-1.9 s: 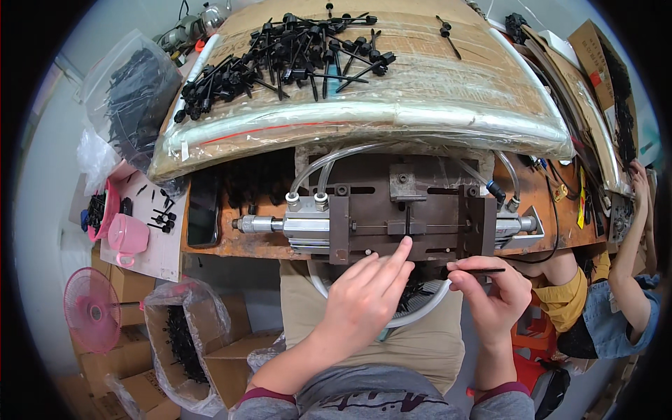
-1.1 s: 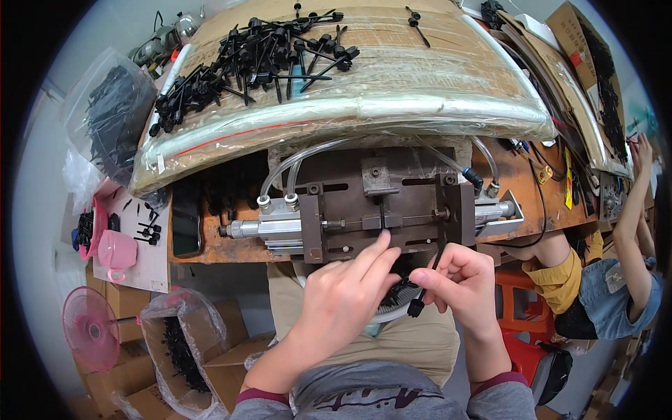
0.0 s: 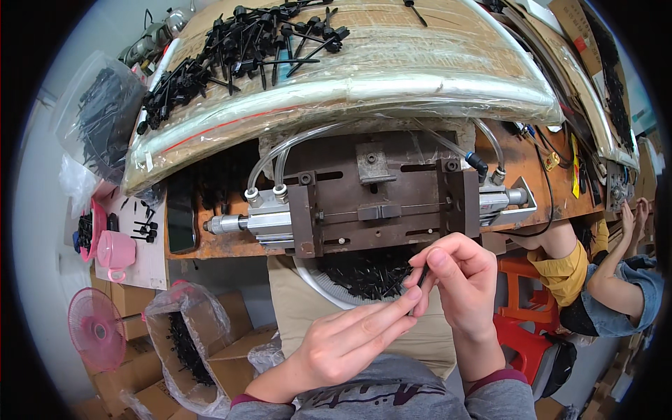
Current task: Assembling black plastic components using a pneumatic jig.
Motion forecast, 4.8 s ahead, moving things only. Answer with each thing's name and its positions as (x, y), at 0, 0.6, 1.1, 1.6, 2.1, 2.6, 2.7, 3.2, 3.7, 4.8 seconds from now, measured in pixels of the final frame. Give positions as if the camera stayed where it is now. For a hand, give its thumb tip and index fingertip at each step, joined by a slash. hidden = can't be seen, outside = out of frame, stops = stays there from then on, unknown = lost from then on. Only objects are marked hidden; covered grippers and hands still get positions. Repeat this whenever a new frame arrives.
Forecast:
black plastic stem with knob: (421, 281) (411, 268) (382, 209) (385, 201) (394, 276) hidden hidden hidden hidden hidden
black plastic stem with knob: outside outside outside outside outside (372, 110) (367, 208) (346, 297) (345, 275) (367, 247)
black plastic stem with knob: (416, 12) (416, 12) (416, 12) (416, 12) (441, 29) (443, 239) (421, 333) (410, 241) (381, 203) (405, 254)
left hand: (397, 333)/(405, 316) (389, 326)/(400, 307) (384, 270)/(387, 252) (385, 262)/(388, 246) (396, 316)/(395, 298) (371, 266)/(397, 235) (378, 280)/(412, 247) (359, 320)/(350, 295) (366, 322)/(360, 298) (372, 290)/(374, 270)
right hand: (433, 254)/(416, 261) (411, 270)/(398, 268) (452, 277)/(462, 241) (432, 15)/outside (431, 14)/(419, 9) (411, 215)/(384, 194) (395, 274)/(373, 265) (411, 280)/(408, 259) (394, 271)/(387, 247) (406, 299)/(406, 282)

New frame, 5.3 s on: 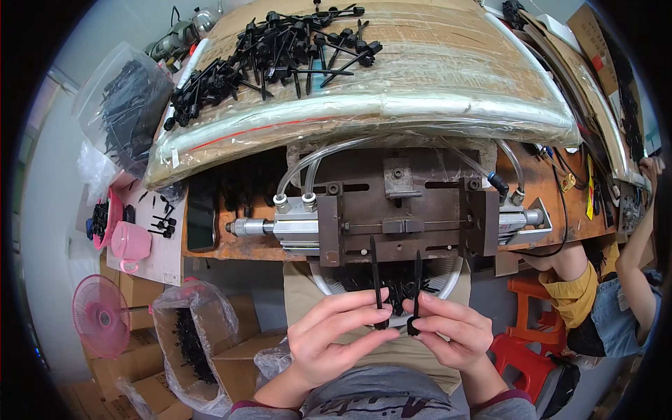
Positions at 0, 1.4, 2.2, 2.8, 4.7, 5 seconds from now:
black plastic stem with knob: (376, 281) (358, 379) (157, 326) (46, 169) (369, 392) (364, 394)
black plastic stem with knob: (417, 292) (410, 302) (171, 183) hidden (442, 302) (435, 303)
left hand: (389, 328)/(384, 308) (393, 357)/(395, 339) (204, 254)/(174, 234) (71, 130)/(70, 123) (399, 345)/(410, 335) (390, 347)/(401, 335)
right hand: (412, 331)/(414, 318) (434, 268)/(413, 268) (551, 202)/(537, 195) (515, 250)/(511, 237) (470, 268)/(451, 274) (460, 271)/(441, 275)

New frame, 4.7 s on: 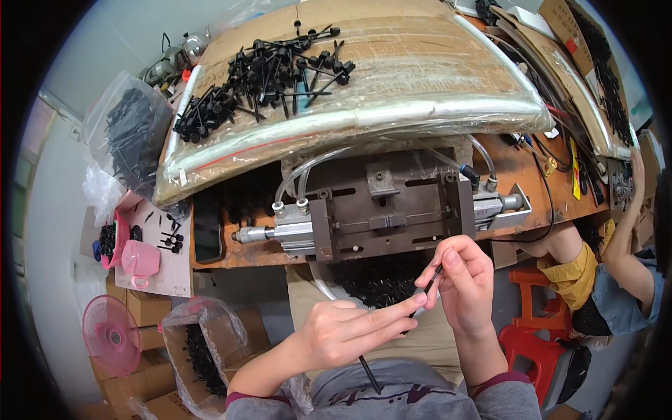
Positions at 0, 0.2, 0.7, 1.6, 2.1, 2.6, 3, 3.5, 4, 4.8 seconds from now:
black plastic stem with knob: (368, 371) (363, 374) (358, 375) (356, 376) (359, 374) (360, 372) (382, 348) (417, 293) (425, 282) (447, 267)
black plastic stem with knob: (428, 286) (422, 287) (417, 286) (413, 289) (414, 290) (411, 288) (394, 249) (388, 212) (388, 211) (412, 319)
left hand: (393, 328)/(402, 317) (385, 331)/(394, 318) (382, 331)/(389, 320) (374, 331)/(382, 321) (375, 331)/(385, 319) (376, 328)/(383, 318) (381, 306)/(384, 292) (391, 268)/(391, 251) (392, 272)/(394, 250) (399, 352)/(404, 337)
right hand: (448, 251)/(432, 258) (439, 254)/(423, 260) (436, 254)/(422, 260) (423, 267)/(413, 270) (423, 269)/(413, 273) (416, 272)/(408, 275) (409, 274)/(402, 267) (446, 283)/(439, 273) (417, 286)/(420, 274) (454, 250)/(431, 258)

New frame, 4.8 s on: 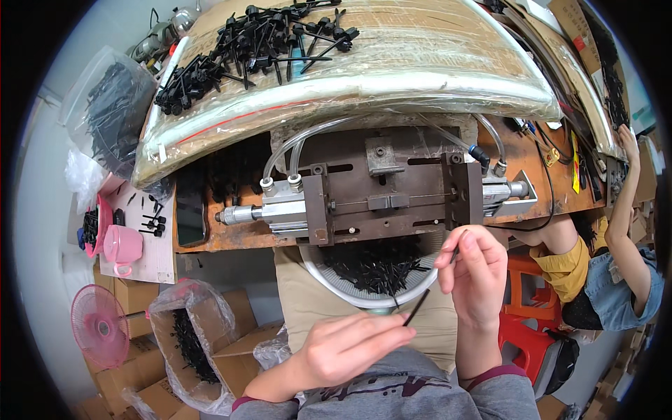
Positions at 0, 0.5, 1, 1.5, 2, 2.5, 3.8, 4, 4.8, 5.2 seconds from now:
black plastic stem with knob: (455, 255) (416, 293) (315, 306) (212, 283) hidden hidden (325, 219) (314, 234) (366, 222) (380, 198)
heap of black plastic stems: (266, 37) (266, 37) (266, 37) (266, 37) (266, 37) (266, 37) (272, 48) (285, 51) (347, 29) (347, 29)
left hand: (399, 344)/(407, 330) (394, 347)/(400, 332) (331, 341)/(314, 333) (242, 304)/(214, 299) (180, 101)/(162, 90) (271, 176)/(245, 130) (338, 286)/(327, 268) (331, 291)/(320, 272) (374, 276)/(372, 255) (391, 259)/(388, 239)
right hand: (463, 237)/(438, 245) (439, 259)/(407, 266) unknown

